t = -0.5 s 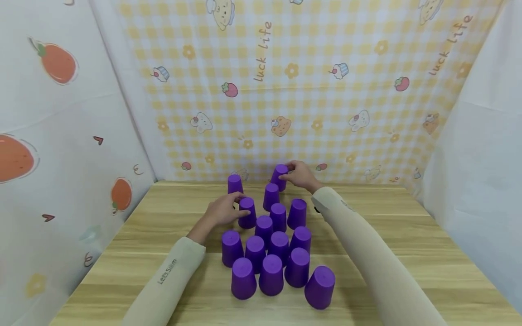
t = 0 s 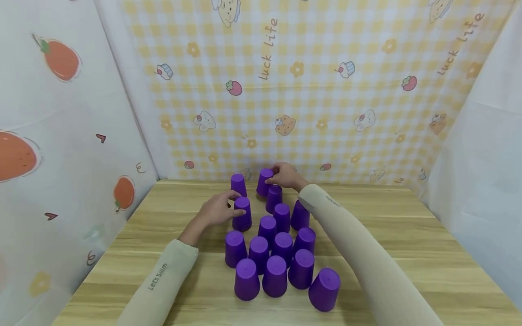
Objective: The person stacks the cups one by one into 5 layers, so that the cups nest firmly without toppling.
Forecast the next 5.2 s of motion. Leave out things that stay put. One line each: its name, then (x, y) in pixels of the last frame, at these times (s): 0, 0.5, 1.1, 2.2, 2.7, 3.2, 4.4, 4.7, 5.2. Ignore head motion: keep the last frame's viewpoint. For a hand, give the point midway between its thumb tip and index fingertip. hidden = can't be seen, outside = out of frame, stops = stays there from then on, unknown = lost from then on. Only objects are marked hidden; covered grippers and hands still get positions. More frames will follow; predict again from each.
purple plastic cup: (265, 182) (256, 187) stops
purple plastic cup: (300, 216) (300, 216) (300, 216) (300, 216) (300, 216) (300, 216) (296, 209) (299, 199) (294, 192)
right hand: (264, 178) (255, 183) (265, 177) (271, 190) (272, 183) (275, 181) (295, 202) (297, 192) (292, 186)

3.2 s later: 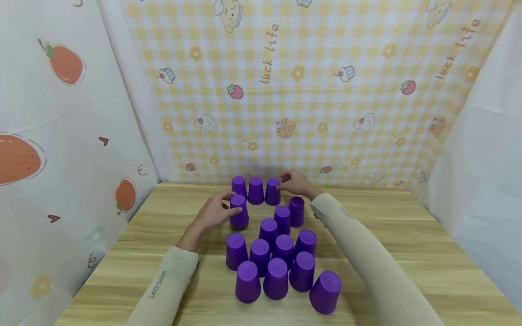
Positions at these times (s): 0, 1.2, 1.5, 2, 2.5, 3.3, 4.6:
purple plastic cup: (239, 211) (243, 212) (244, 215) (244, 217) (241, 216) (242, 206) (258, 214)
purple plastic cup: (296, 212) (298, 211) (299, 201) (295, 194) stops
right hand: (275, 183) (295, 204) (298, 194) (293, 188) (296, 189) (294, 207) (257, 205)

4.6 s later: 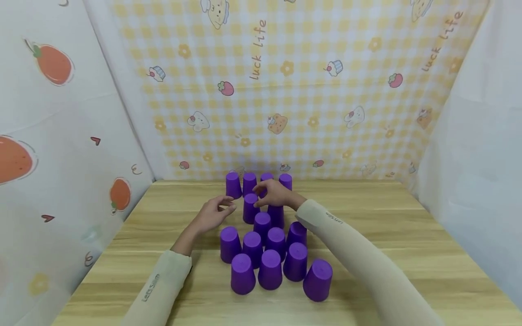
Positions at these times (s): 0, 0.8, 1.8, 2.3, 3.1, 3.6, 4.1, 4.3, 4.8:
purple plastic cup: (251, 208) (269, 195) (304, 188) stops
purple plastic cup: (230, 244) (230, 244) (230, 244) (230, 244) (231, 240) (237, 230) (243, 222) (243, 219) (243, 217)
left hand: (231, 205) (236, 206) (237, 205) (236, 209) (233, 235) (239, 225) (243, 217) stops
right hand: (250, 200) (269, 190) (304, 181) (304, 182) (307, 206) (301, 211) (302, 222) (297, 230) (292, 231)

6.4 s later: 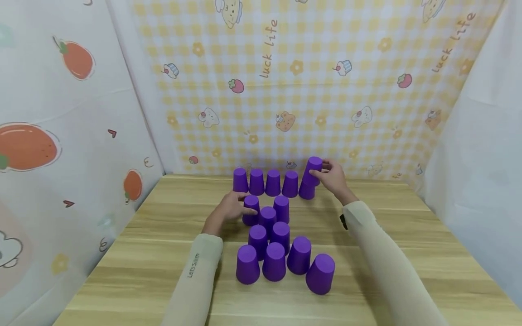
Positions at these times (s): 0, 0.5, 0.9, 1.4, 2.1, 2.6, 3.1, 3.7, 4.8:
purple plastic cup: (251, 210) (251, 210) (251, 210) (251, 210) (251, 210) (251, 209) (250, 208) (247, 166) (245, 161)
purple plastic cup: (312, 171) (309, 166) (303, 164) stops
purple plastic cup: (281, 209) (281, 209) (281, 209) (281, 209) (281, 209) (281, 208) (282, 194) (281, 169) (280, 163)
left hand: (253, 207) (253, 208) (253, 208) (253, 208) (253, 209) (251, 207) (251, 204) (245, 160) (241, 154)
right hand: (313, 166) (310, 161) (303, 160) (308, 170) (282, 204) (279, 205) (281, 189) (281, 163) (279, 156)

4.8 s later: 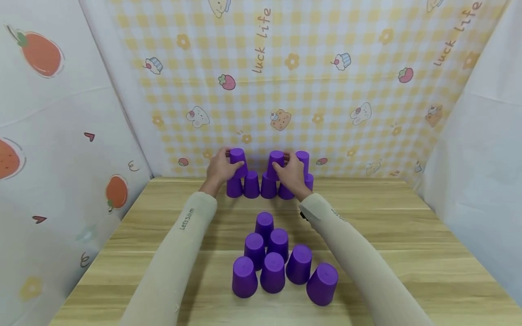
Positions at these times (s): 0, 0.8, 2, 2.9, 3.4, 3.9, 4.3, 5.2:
purple plastic cup: (264, 225) (264, 225) (264, 225) (263, 226) (260, 202) (257, 170) (256, 165) (256, 164)
left hand: (233, 156) (231, 161) (238, 192) (252, 249) stops
right hand: (275, 157) (281, 160) (271, 195) (260, 221) (257, 193) (254, 159) (253, 154) (253, 153)

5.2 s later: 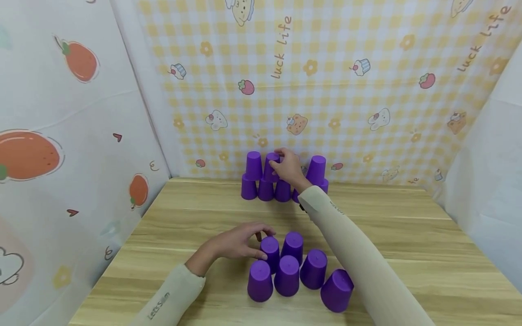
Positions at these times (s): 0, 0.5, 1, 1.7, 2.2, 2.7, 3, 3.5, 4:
right hand: (269, 155) (269, 155) (270, 154) (285, 184) (303, 203) (305, 207) (307, 209) (304, 236) (297, 241)

